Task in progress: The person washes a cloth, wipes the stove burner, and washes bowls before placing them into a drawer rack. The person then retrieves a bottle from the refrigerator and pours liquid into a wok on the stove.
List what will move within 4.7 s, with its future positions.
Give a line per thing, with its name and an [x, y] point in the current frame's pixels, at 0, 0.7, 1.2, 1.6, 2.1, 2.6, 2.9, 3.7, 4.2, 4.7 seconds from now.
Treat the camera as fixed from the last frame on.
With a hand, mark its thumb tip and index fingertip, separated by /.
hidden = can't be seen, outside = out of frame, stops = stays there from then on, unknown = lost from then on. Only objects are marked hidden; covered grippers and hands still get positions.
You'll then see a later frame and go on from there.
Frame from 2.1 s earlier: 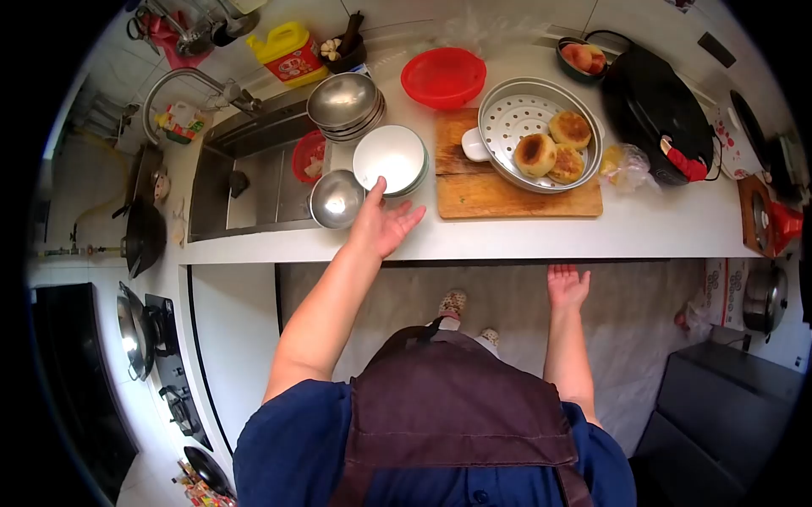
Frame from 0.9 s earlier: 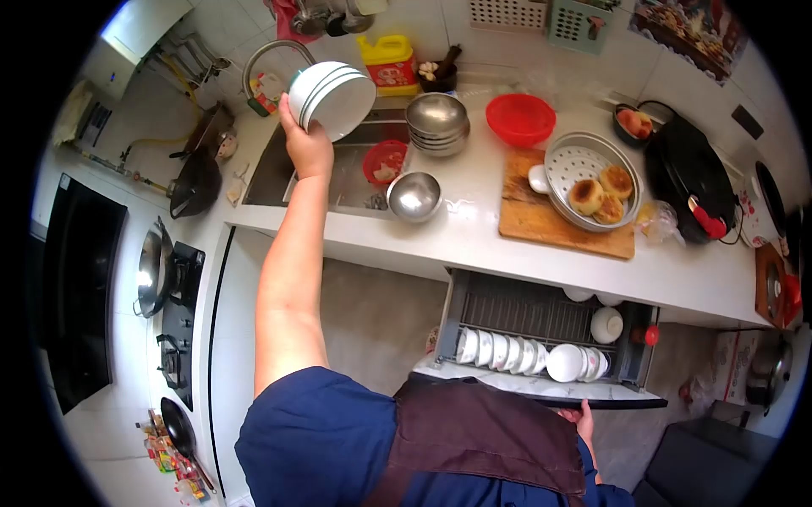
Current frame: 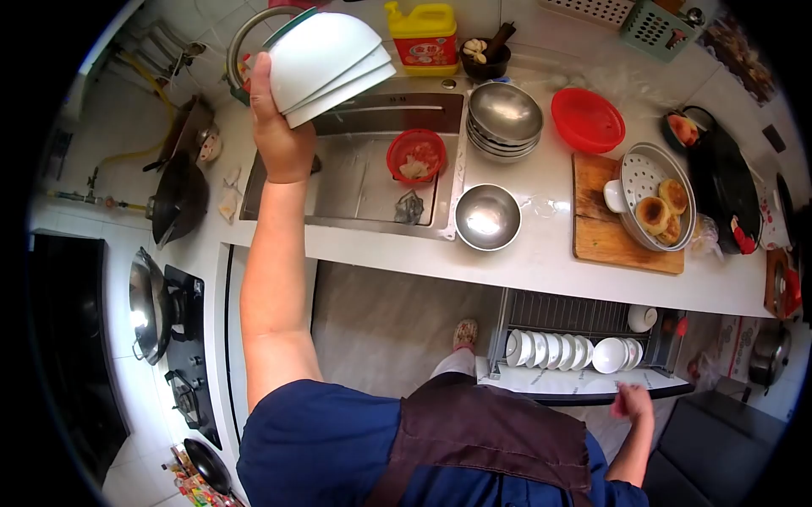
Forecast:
stack of white bowls: [326, 66] [356, 107] [357, 120] [427, 208] [585, 361] [624, 324] [619, 318] [634, 315] stops
left hand: [298, 84]/[264, 61] [331, 115]/[307, 85] [337, 111]/[301, 75] [395, 208]/[388, 170] [561, 359]/[585, 361] [612, 305]/[611, 305] [612, 297]/[609, 298] [654, 311]/[646, 298] [651, 315]/[649, 302] [633, 325]/[631, 331]
right hand: [621, 383]/[618, 396] [380, 46]/[350, 75] [394, 40]/[350, 66] [485, 166]/[441, 168] [602, 331]/[584, 336] [642, 310]/[633, 308] [633, 305]/[628, 302] [667, 327]/[657, 324] [654, 324]/[651, 328] [649, 328]/[648, 327]

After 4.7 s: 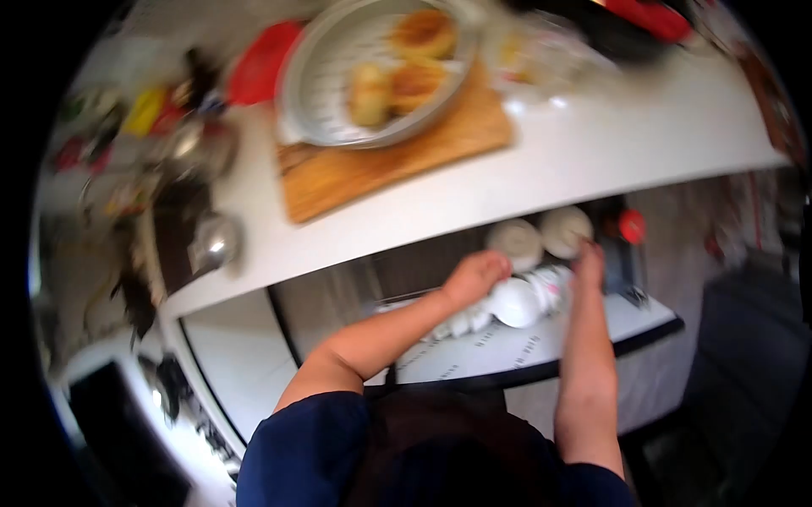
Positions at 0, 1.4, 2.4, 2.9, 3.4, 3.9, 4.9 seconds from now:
small steel bowl: [216, 241] [161, 238] [124, 191] [102, 217] [93, 218] [89, 221] [96, 229]
stack of steel bowls: [199, 150] [199, 150] [126, 194] [102, 226] [94, 227] [92, 233] [95, 242]
left hand: [502, 263]/[506, 271] [156, 256]/[160, 252] [120, 212]/[124, 201] [103, 234]/[104, 228] [94, 236]/[94, 231] [90, 238]/[90, 231] [92, 248]/[95, 234]
right hand: [583, 239]/[585, 237] [171, 165]/[213, 150] [129, 206]/[100, 193] [104, 231]/[75, 240] [100, 231]/[70, 240] [96, 233]/[66, 251] [93, 249]/[64, 254]

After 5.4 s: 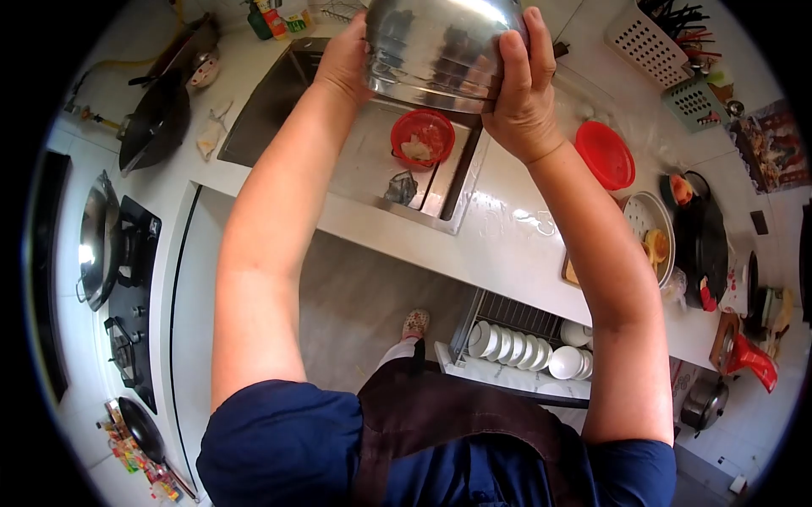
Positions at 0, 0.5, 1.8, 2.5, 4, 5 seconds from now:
small steel bowl: hidden hidden [531, 316] [552, 325] [551, 316] [551, 316]
stack of steel bowls: [438, 51] [493, 117] [590, 404] [584, 394] [507, 312] [516, 300]
left hand: [378, 13]/[404, 11] [448, 37]/[475, 43] [516, 313]/[517, 310] [537, 320]/[534, 316] [521, 261]/[515, 259] [529, 317]/[532, 309]
right hand: [493, 69]/[513, 29] [559, 109]/[591, 90] [600, 418]/[599, 406] [601, 404]/[599, 390] [530, 329]/[525, 311] [585, 411]/[574, 416]

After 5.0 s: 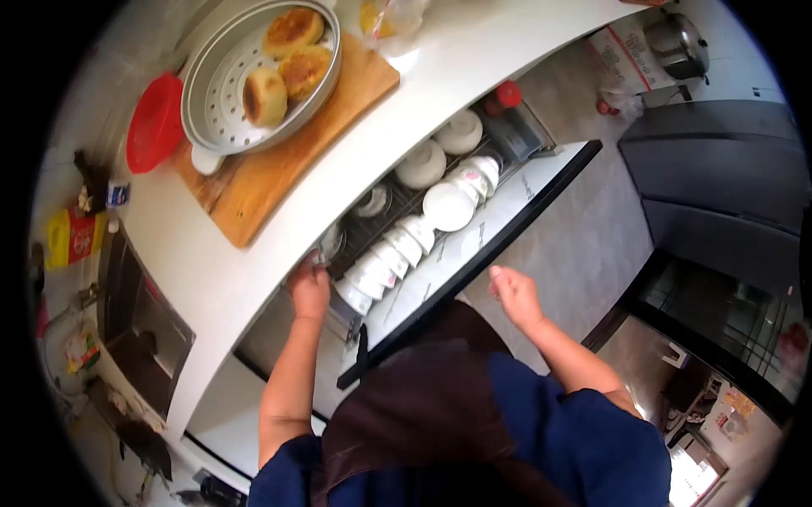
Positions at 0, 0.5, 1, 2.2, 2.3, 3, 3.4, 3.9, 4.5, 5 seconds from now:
small white patterned bowl: [447, 207] [447, 207] [452, 206] [449, 209] [449, 210] [450, 200] [439, 212] [414, 256] [186, 436] [156, 450]
left hand: [319, 264]/[314, 253] [389, 280]/[387, 276] [434, 197]/[426, 193] [435, 196]/[434, 191] [438, 192]/[436, 192] [451, 200]/[450, 204] [436, 220]/[438, 217] [406, 273]/[413, 269] [201, 448]/[201, 438] [160, 447]/[159, 442]
right hand: [491, 271]/[489, 284] [498, 257]/[495, 270] [536, 281]/[532, 283] [521, 277]/[514, 279] [521, 277]/[515, 279] [507, 264]/[499, 265] [510, 265]/[503, 268] [502, 252]/[494, 254] [219, 380]/[222, 375] [131, 387]/[134, 381]

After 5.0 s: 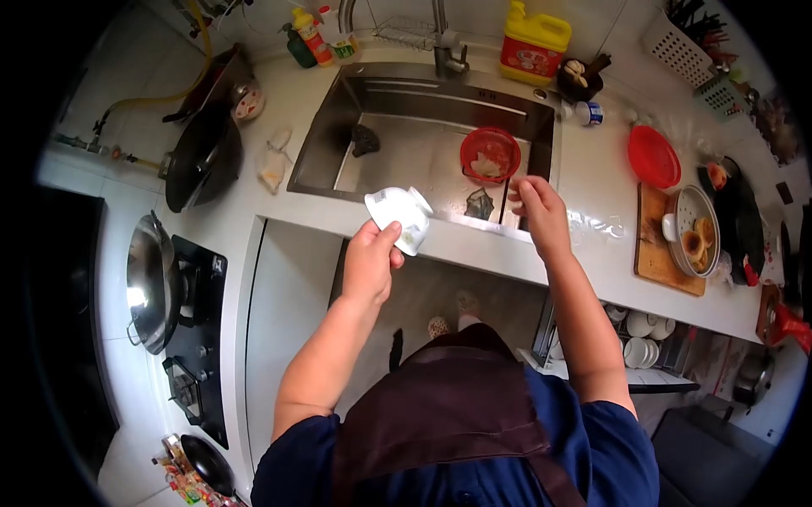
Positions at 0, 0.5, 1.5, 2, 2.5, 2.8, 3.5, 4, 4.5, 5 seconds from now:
small white patterned bowl: [398, 217] [380, 125] [358, 115] [356, 127] [361, 123] [362, 122] [355, 125] [355, 132] [360, 135] [364, 135]
gray mesh scrubbing cloth: [480, 203] [480, 203] [480, 203] [480, 203] [480, 203] [480, 203] [480, 203] [480, 203] [468, 210] [389, 142]
left hand: [398, 223]/[405, 219] [376, 126]/[380, 127] [362, 118]/[365, 119] [360, 127]/[363, 126] [362, 130]/[365, 131] [360, 131]/[362, 133] [359, 135]/[362, 133] [356, 141]/[357, 140] [355, 137]/[358, 135] [361, 134]/[366, 131]
right hand: [526, 183]/[515, 182] [459, 52]/[465, 50] [384, 111]/[382, 113] [369, 121]/[370, 124] [376, 128]/[378, 121] [375, 116]/[376, 128] [366, 139]/[370, 131] [399, 167]/[398, 164] [471, 210]/[462, 205] [400, 144]/[389, 124]

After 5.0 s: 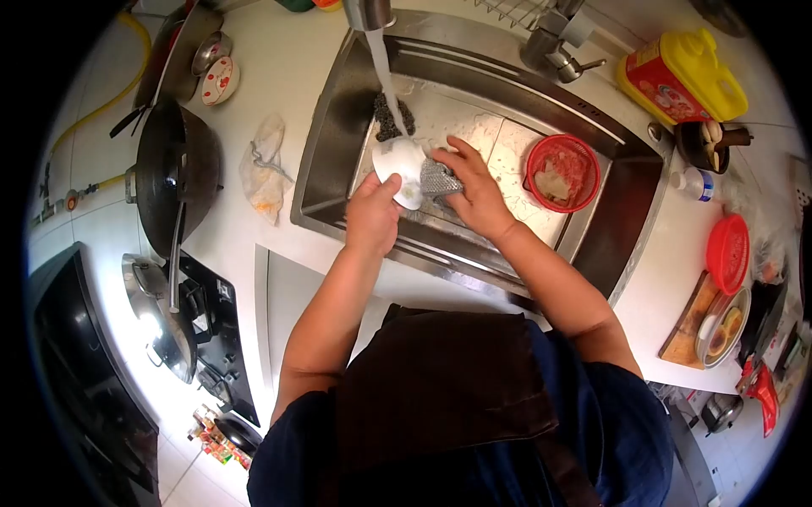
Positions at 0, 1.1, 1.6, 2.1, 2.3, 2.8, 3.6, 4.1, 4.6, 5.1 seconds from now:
small white patterned bowl: [401, 171] [391, 148] [387, 160] [387, 156] [379, 156] [376, 159] [388, 170] [390, 148] [382, 158] [377, 154]
gray mesh scrubbing cloth: [439, 179] [422, 144] [452, 155] [414, 160] [447, 152] [383, 132] [405, 155] [443, 150] [411, 129] [460, 152]
left hand: [397, 174]/[404, 160] [387, 171]/[392, 156] [375, 168]/[382, 150] [386, 168]/[391, 156] [376, 165]/[380, 152] [378, 162]/[382, 148] [385, 165]/[393, 153] [372, 169]/[378, 145] [367, 165]/[376, 141] [354, 167]/[363, 143]
right hand: [457, 192]/[444, 158] [415, 121]/[421, 109] [456, 133]/[455, 124] [423, 124]/[411, 123] [459, 124]/[450, 120] [405, 148]/[401, 132] [420, 168]/[406, 138] [447, 132]/[441, 123] [415, 166]/[410, 141] [477, 135]/[461, 134]

